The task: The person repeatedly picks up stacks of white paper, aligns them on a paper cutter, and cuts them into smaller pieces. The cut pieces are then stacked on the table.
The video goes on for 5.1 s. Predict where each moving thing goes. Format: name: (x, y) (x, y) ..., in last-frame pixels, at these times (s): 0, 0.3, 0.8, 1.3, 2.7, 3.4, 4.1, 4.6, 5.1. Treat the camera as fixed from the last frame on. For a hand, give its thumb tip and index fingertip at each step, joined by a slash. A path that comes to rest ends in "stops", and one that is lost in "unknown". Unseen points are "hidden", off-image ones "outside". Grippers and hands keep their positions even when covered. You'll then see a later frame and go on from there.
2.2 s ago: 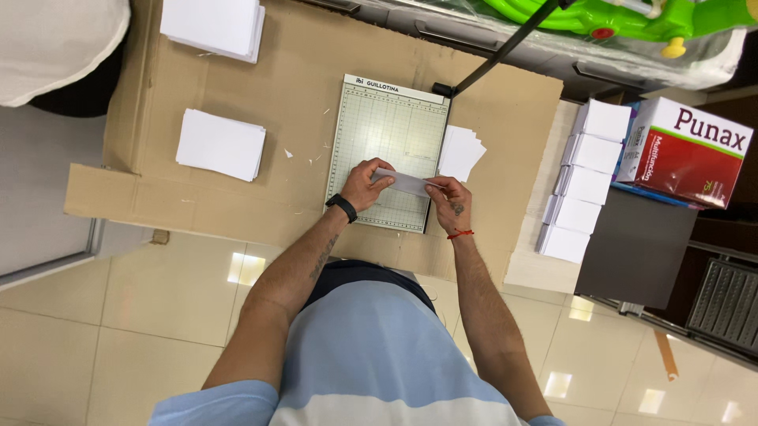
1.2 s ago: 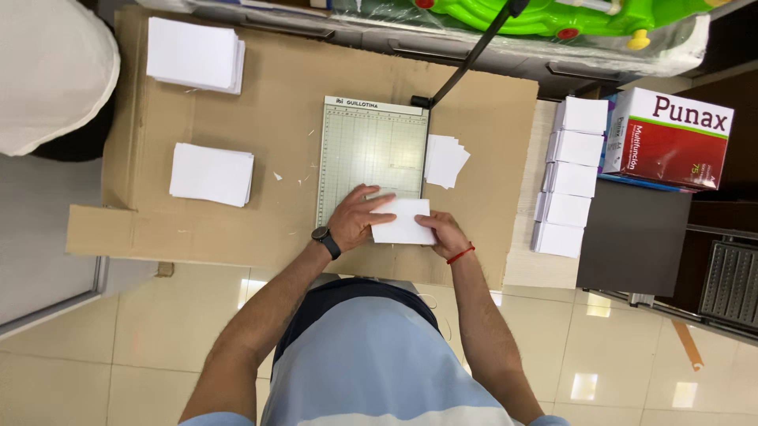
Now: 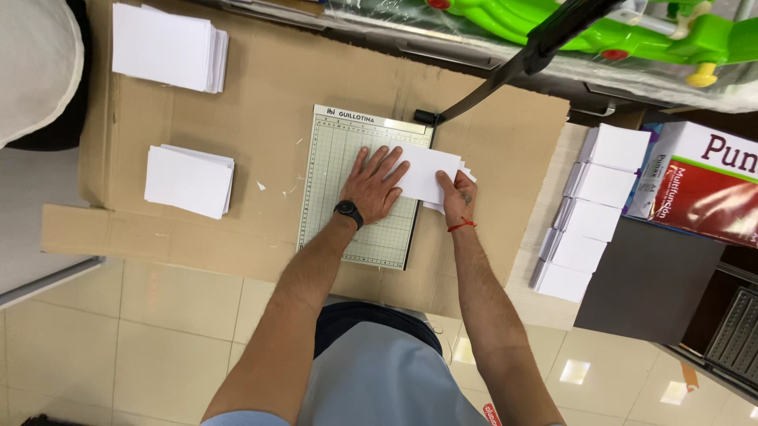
black paper cutter blade arm: (519, 64) (519, 64) (519, 64) (519, 64) (523, 55) (414, 221) (509, 81) (497, 74) (497, 74)
left hand: (400, 188)/(408, 163) (405, 187)/(411, 164) (407, 186)/(413, 163) (409, 186)/(413, 163) (421, 183)/(430, 158) (409, 192)/(418, 167) (418, 192)/(425, 163) (416, 205)/(426, 179) (414, 199)/(420, 169)
right hand: (431, 169)/(432, 176) (432, 167)/(434, 173) (437, 167)/(437, 169) (438, 167)/(437, 172) (547, 45)/(594, 14) (391, 302)/(404, 303) (542, 49)/(553, 63) (429, 188)/(434, 188) (464, 214)/(470, 217)

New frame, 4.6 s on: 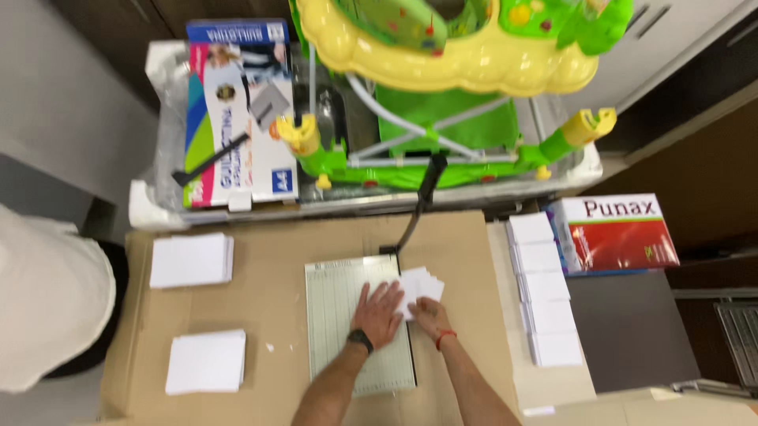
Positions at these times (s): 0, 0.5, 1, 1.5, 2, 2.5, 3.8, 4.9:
thin stack of white paper sheets: hidden hidden hidden hidden (207, 354) (199, 353) (215, 343) (347, 356)
left hand: (403, 313)/(404, 290) (400, 310)/(396, 285) (373, 380)/(365, 352) outside outside outside outside (332, 356)/(331, 357)
right hand: (410, 300)/(415, 300) (446, 311)/(453, 313) (407, 386)/(411, 384) (297, 374)/(310, 378) (214, 386)/(217, 362) (217, 378)/(211, 360) (226, 346)/(206, 339) (368, 354)/(368, 337)

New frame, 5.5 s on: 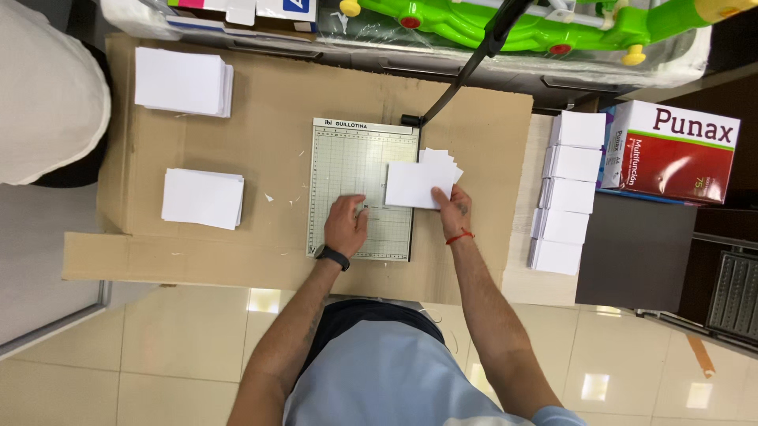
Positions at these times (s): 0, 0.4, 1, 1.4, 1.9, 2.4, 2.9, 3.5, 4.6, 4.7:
black paper cutter blade arm: (480, 54) (480, 54) (480, 54) (480, 54) (480, 54) (490, 64) (439, 201) (446, 205) (482, 72) (482, 72)
thin stack of white paper sheets: (420, 185) (419, 167) (420, 166) (420, 165) (419, 169) (428, 163) (419, 167) (413, 169) (423, 176) (434, 175)
left hand: (365, 208)/(362, 197) (401, 178)/(407, 163) (403, 179)/(409, 165) (403, 179)/(408, 164) (404, 182)/(410, 165) (417, 175)/(425, 156) (408, 184)/(414, 163) (406, 186)/(413, 164) (410, 190)/(416, 167) (405, 185)/(409, 165)
right hand: (431, 186)/(432, 185) (427, 167)/(430, 167) (427, 164)/(430, 166) (426, 163)/(429, 165) (437, 186)/(436, 187) (573, 9)/(540, 17) (435, 263)/(448, 252) (444, 252)/(463, 237) (425, 191)/(429, 192) (439, 190)/(443, 188)

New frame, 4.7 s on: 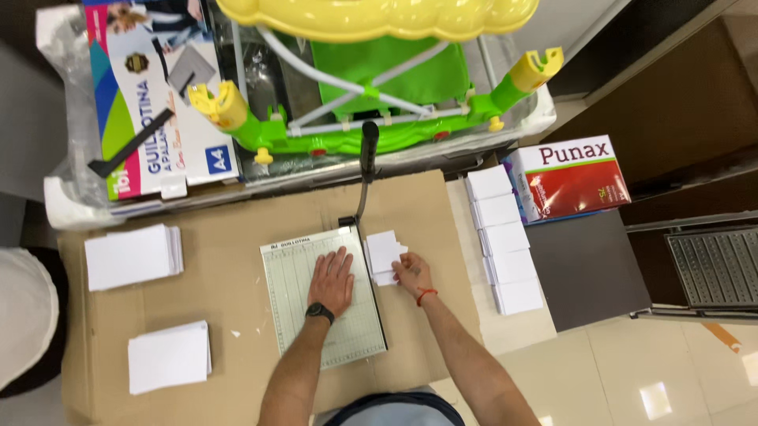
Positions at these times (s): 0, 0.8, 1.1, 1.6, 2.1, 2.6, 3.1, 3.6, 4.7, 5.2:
bunch of small cut paper pieces: (390, 267) (425, 319) (447, 371) (340, 316) (311, 311) (313, 312) (305, 315) (309, 313) (335, 313) (501, 321)
left hand: (354, 272)/(353, 252) (420, 336)/(422, 293) (426, 380)/(441, 352) (324, 325)/(327, 316) (289, 317)/(296, 307) (300, 315)/(305, 307) (302, 310)/(300, 307) (302, 320)/(302, 303) (329, 321)/(330, 326) (383, 344)/(384, 336)
right hand: (392, 263)/(395, 259) (438, 379)/(438, 394) (446, 383)/(449, 384) (359, 318)/(357, 311) (330, 305)/(321, 299) (329, 308)/(323, 302) (321, 303)/(316, 304) (317, 316)/(313, 300) (339, 321)/(342, 318) (503, 327)/(503, 328)

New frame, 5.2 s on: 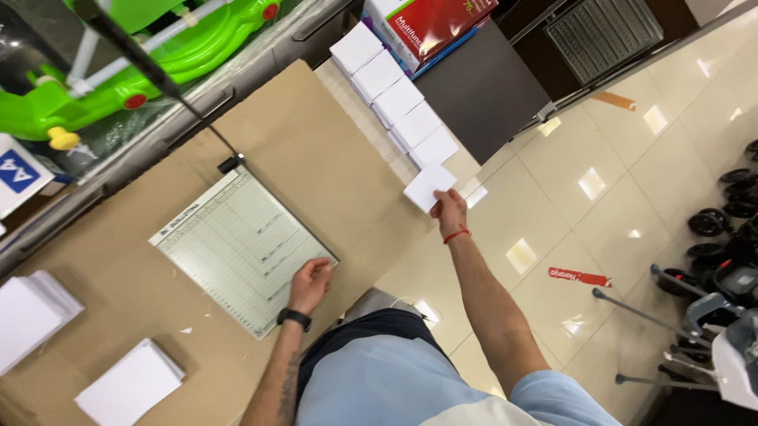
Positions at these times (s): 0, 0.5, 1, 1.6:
bunch of small cut paper pieces: (429, 187) (443, 149) (438, 149) (432, 156)
right hand: (432, 191)/(433, 192) (450, 151)/(453, 157) (435, 155)/(448, 132) (429, 165)/(439, 138)

